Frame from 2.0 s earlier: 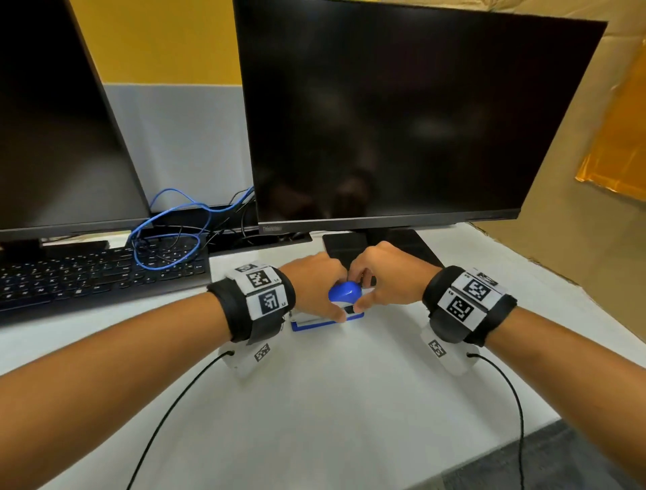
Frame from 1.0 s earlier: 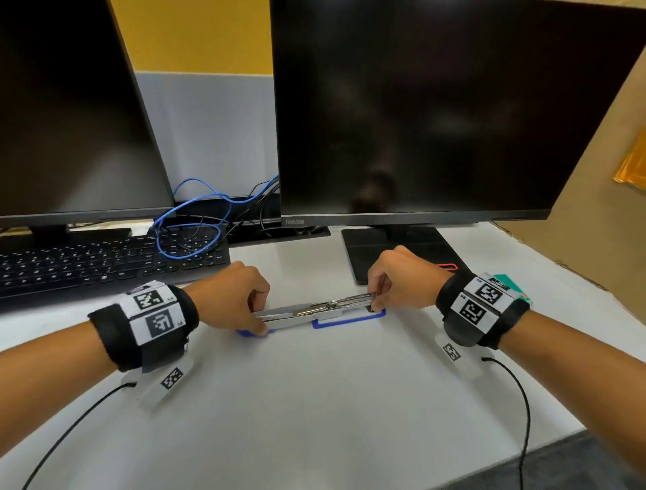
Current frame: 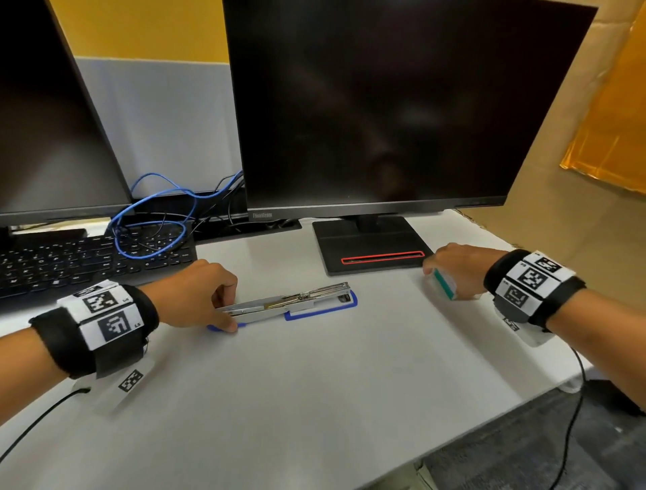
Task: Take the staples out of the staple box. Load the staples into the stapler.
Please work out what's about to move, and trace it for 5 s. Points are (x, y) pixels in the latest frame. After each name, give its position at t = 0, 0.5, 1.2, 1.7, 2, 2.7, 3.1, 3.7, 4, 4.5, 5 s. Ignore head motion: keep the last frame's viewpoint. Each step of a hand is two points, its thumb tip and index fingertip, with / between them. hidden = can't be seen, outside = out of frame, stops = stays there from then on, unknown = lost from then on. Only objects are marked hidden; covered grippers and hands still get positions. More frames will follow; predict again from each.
blue and white stapler: (293, 305) (292, 304) (352, 304) stops
white and teal staple box: (444, 283) (441, 283) (387, 323) (387, 324) (390, 328) (389, 331) (388, 333) (395, 332) (394, 334) (410, 310) (402, 266)
silver strip of staples: hidden hidden hidden hidden hidden hidden hidden (387, 276) (379, 273) (408, 250) (386, 273)
left hand: (240, 331)/(225, 314) (240, 331)/(227, 313) (382, 323)/(387, 288) (372, 319)/(371, 290) (377, 323)/(375, 296) (371, 329)/(349, 307) (372, 330)/(349, 314) (379, 323)/(377, 289) (378, 322)/(374, 282) (395, 297)/(379, 291) (373, 275)/(369, 243)
right hand: (456, 302)/(424, 273) (439, 297)/(418, 266) (375, 294)/(371, 286) (387, 325)/(375, 316) (396, 312)/(392, 304) (370, 313)/(362, 317) (374, 314)/(365, 318) (388, 276)/(390, 278) (382, 276)/(383, 276) (411, 251)/(413, 254) (387, 286)/(393, 274)

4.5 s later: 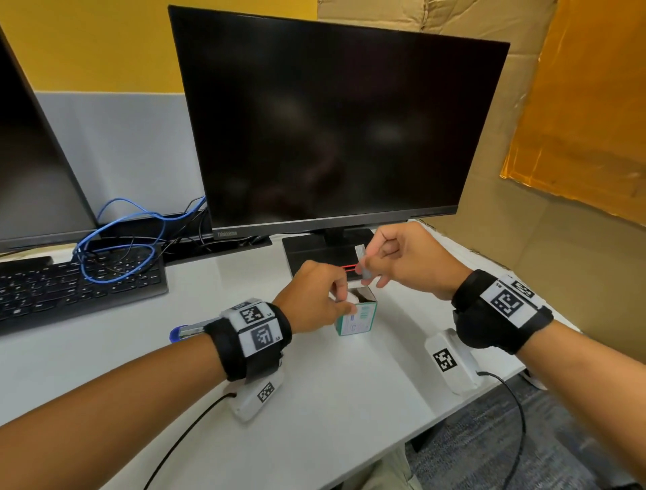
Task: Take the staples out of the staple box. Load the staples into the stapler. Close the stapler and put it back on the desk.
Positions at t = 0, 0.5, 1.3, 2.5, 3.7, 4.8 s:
blue and white stapler: (194, 329) (194, 329) (286, 315) (275, 316) (255, 324) (278, 322)
white and teal staple box: (356, 313) (346, 272) stops
silver strip of staples: (361, 260) (345, 282) (295, 298) hidden hidden hidden
left hand: (354, 305)/(339, 300) (334, 285)/(331, 255) (289, 302)/(290, 292) (262, 332)/(261, 307) (209, 310)/(208, 282) (291, 322)/(289, 301)
right hand: (364, 260)/(366, 263) (345, 294)/(352, 283) (295, 301)/(298, 294) (298, 309)/(293, 296) (290, 320)/(277, 312) (303, 318)/(302, 294)

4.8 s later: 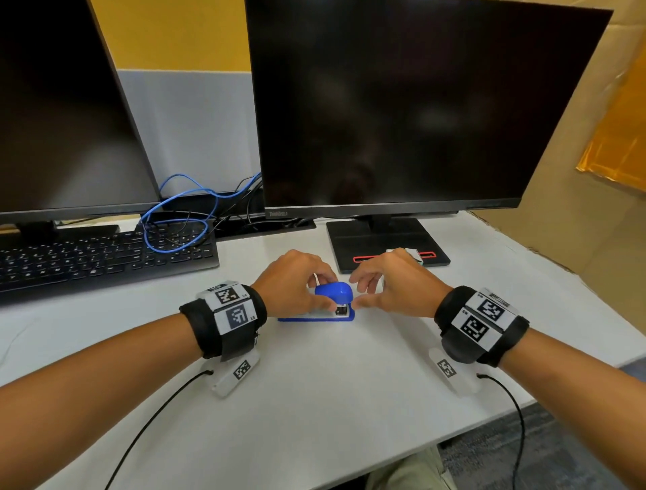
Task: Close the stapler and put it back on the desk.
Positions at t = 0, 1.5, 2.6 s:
blue and white stapler: (325, 304) (291, 293) (244, 284)
white and teal staple box: (409, 256) (360, 275) (301, 268)
left hand: (338, 305)/(335, 285) (304, 298)/(301, 280) (252, 292)/(247, 275)
right hand: (350, 303)/(348, 279) (367, 275)/(355, 258) (305, 268)/(294, 247)

